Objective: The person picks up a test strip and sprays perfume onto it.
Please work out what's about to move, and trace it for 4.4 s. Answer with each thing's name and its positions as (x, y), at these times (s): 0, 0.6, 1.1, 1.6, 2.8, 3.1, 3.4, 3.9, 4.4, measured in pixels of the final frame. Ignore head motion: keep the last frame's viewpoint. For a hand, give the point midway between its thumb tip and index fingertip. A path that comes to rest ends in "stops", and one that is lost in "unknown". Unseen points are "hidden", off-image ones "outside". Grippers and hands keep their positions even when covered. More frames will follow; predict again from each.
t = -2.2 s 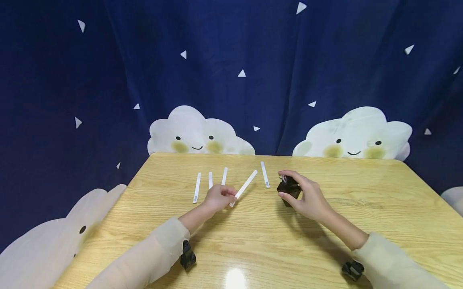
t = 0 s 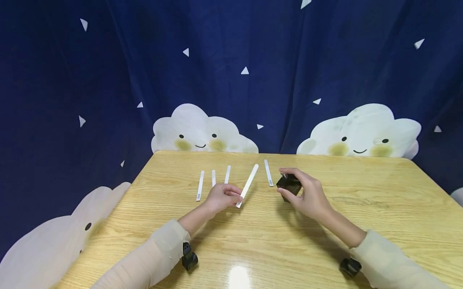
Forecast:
black perfume bottle: (289, 187) (294, 185) (297, 186) (304, 189) (315, 191) stops
white paper test strip: (268, 173) (268, 173) (268, 173) (268, 173) (268, 172) (269, 173) (270, 176) (269, 183) (272, 186)
left hand: (244, 197) (242, 191) (244, 192) (254, 186) (275, 180) (271, 181) (266, 184) (266, 193) (261, 191)
right hand: (281, 180) (287, 178) (291, 180) (298, 182) (308, 184) stops

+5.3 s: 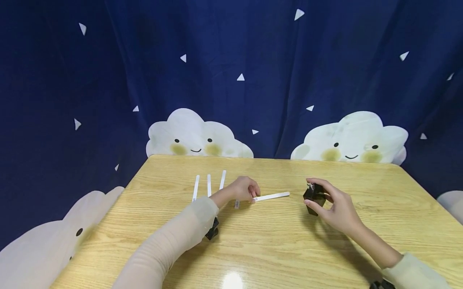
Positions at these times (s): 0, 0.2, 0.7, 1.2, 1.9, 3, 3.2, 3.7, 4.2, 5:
black perfume bottle: (315, 198) (315, 199) (316, 199) (307, 197) (294, 192) (281, 186) (282, 187) (285, 189) (289, 190) (292, 194)
white paper test strip: (271, 197) (272, 197) (270, 197) (261, 195) (250, 190) (247, 187) (248, 187) (248, 186) (250, 185) (255, 194)
left hand: (258, 200) (258, 201) (256, 204) (251, 206) (244, 202) (243, 201) (244, 201) (245, 200) (249, 197) (254, 202)
right hand: (308, 192) (309, 192) (309, 192) (300, 192) (286, 186) (273, 179) (275, 180) (277, 182) (282, 183) (285, 187)

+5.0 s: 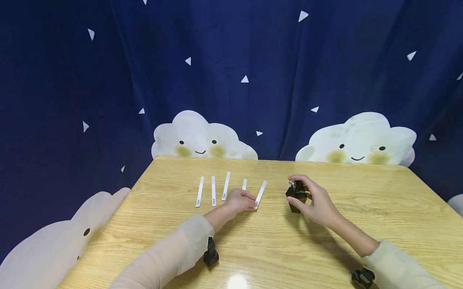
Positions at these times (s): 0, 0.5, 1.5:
left hand: (258, 203) (259, 203) (240, 197)

